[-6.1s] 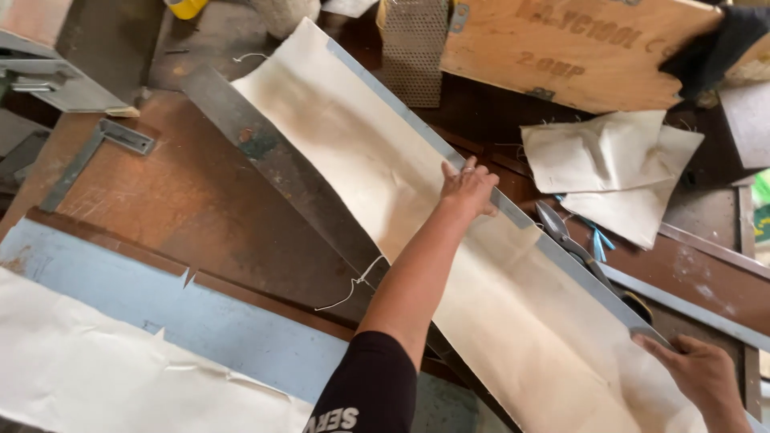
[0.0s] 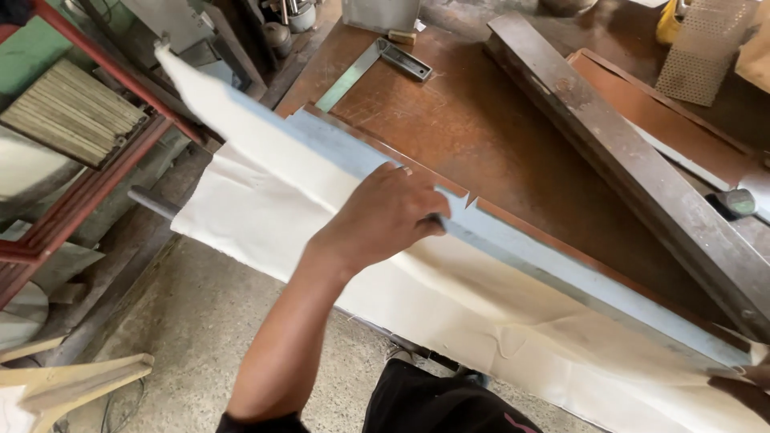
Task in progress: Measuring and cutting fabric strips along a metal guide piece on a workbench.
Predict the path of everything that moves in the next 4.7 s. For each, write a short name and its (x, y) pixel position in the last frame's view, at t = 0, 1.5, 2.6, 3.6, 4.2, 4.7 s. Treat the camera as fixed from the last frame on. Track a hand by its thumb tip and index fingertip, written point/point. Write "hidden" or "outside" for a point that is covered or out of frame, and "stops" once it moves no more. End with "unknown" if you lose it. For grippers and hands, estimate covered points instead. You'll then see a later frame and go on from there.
canvas strip with narrow metal edging: (445, 247) (323, 352) (291, 394) (420, 286) (429, 275) (434, 276)
left hand: (441, 230)/(437, 222) outside outside (469, 379)/(472, 385) (388, 322)/(392, 331) (284, 265)/(291, 270)
right hand: (714, 386)/(711, 375) (268, 362)/(254, 339) outside outside outside unknown

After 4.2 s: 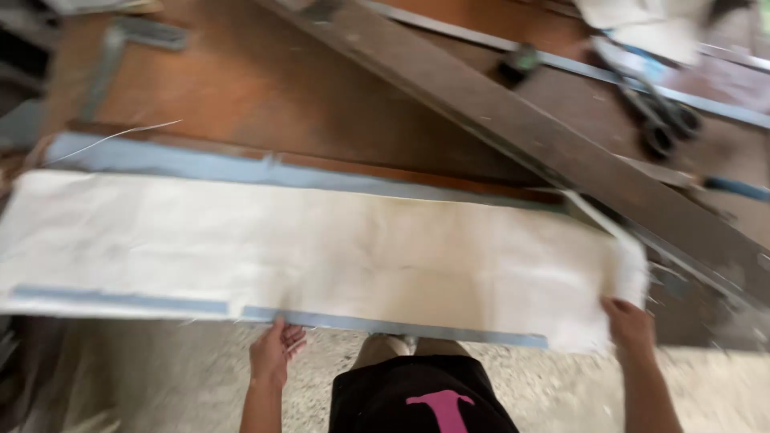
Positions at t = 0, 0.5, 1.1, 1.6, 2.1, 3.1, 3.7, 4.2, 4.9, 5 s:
canvas strip with narrow metal edging: (301, 256) (318, 249) (322, 228) (299, 227) (258, 215) (159, 234) (176, 253) (195, 246) (211, 242) (214, 242)
left hand: (278, 320)/(290, 323) (155, 308)/(166, 309) (97, 300)/(96, 298) (45, 266)/(57, 286) (60, 260)/(41, 270) (81, 312)/(70, 315) (66, 306)/(65, 311) outside (107, 303)/(105, 307) (108, 305)/(105, 307)

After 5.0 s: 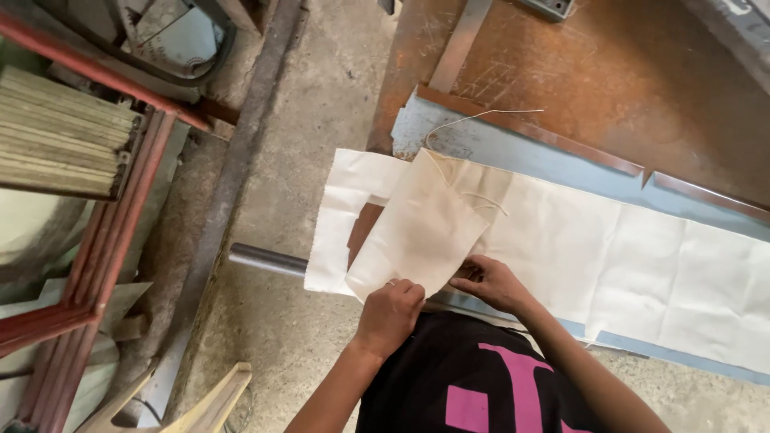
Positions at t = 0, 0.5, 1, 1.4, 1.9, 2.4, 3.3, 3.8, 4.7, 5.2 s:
canvas strip with narrow metal edging: (602, 271) (605, 279) (605, 276) (609, 282) (617, 281) (607, 282) (600, 284) stops
left hand: (423, 299)/(417, 301) (413, 284)/(409, 289) (342, 245)/(335, 250) (361, 250)/(356, 255) (430, 292)/(412, 280) (353, 248)/(353, 251) (352, 246)/(356, 255) (349, 249)/(353, 259) stops
right hand: (451, 286)/(458, 275) (458, 283)/(460, 277) (456, 287)/(458, 273) (457, 285)/(459, 273) (458, 251)/(460, 273) (461, 301)/(464, 305) (450, 314)/(463, 335) (445, 311)/(468, 335) (450, 313)/(461, 333) (451, 314)/(460, 333)

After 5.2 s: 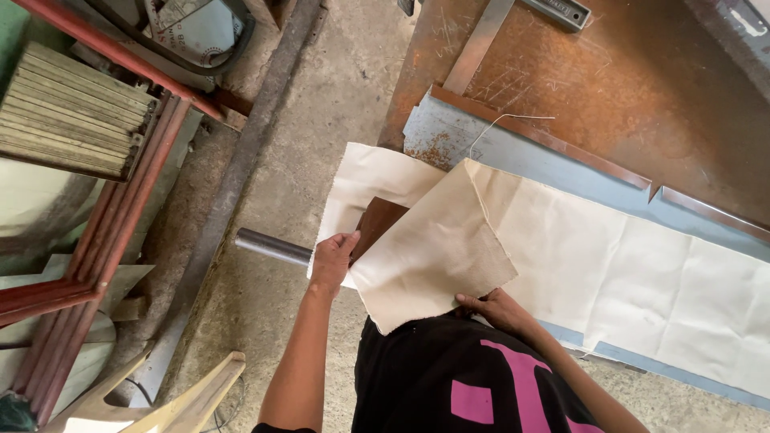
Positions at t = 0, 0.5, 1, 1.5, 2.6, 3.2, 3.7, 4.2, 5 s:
canvas strip with narrow metal edging: (608, 283) (606, 283) (605, 283) (604, 287) (601, 292) (608, 295) (602, 289) (593, 281) (591, 278)
canvas strip with wide blue flanged metal sheet: (644, 209) (644, 209) (644, 209) (644, 209) (644, 209) (644, 209) (644, 209) (658, 202) (660, 185)
left hand: (359, 233)/(361, 243) (358, 235)/(361, 242) (359, 237)/(361, 243) (360, 234)/(360, 246) (378, 239)/(366, 247) (432, 298)/(426, 263) (326, 187)/(296, 172) (410, 152)/(404, 147) (422, 132)/(409, 140)
right hand: (462, 303)/(469, 322) (461, 302)/(470, 322) (460, 302)/(468, 321) (460, 303)/(466, 320) (491, 289)/(496, 263) (487, 233)/(491, 218) (551, 166)/(557, 148) (531, 156)/(539, 145) (523, 171)/(527, 168)

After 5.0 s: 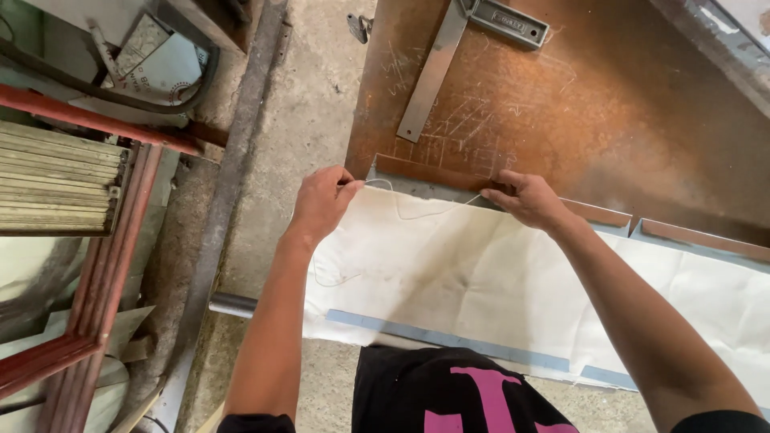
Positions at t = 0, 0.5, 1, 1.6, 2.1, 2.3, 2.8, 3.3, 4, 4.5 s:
canvas strip with narrow metal edging: (571, 307) (578, 317) (566, 324) (567, 329) (583, 319) (581, 316) (581, 316) (584, 313) (584, 313) (591, 323)
canvas strip with wide blue flanged metal sheet: (620, 229) (621, 240) (617, 245) (617, 248) (609, 245) (606, 243) (604, 237) (602, 235) (605, 234) (610, 239)
left hand: (362, 186)/(353, 193) (364, 173)/(357, 178) (368, 186)/(361, 193) (371, 186)/(363, 193) (372, 193)/(371, 189) (380, 199)/(374, 187) (388, 200)/(376, 193) (394, 196)/(381, 176) (370, 187)/(385, 172) (365, 190)/(372, 179)
right hand: (485, 199)/(490, 194) (477, 215)/(486, 203) (467, 223)/(487, 207) (458, 218)/(483, 209) (411, 203)/(436, 196) (408, 207)/(436, 197) (398, 201)/(431, 193) (416, 198)/(424, 185) (417, 200)/(433, 187) (440, 203)/(445, 188)

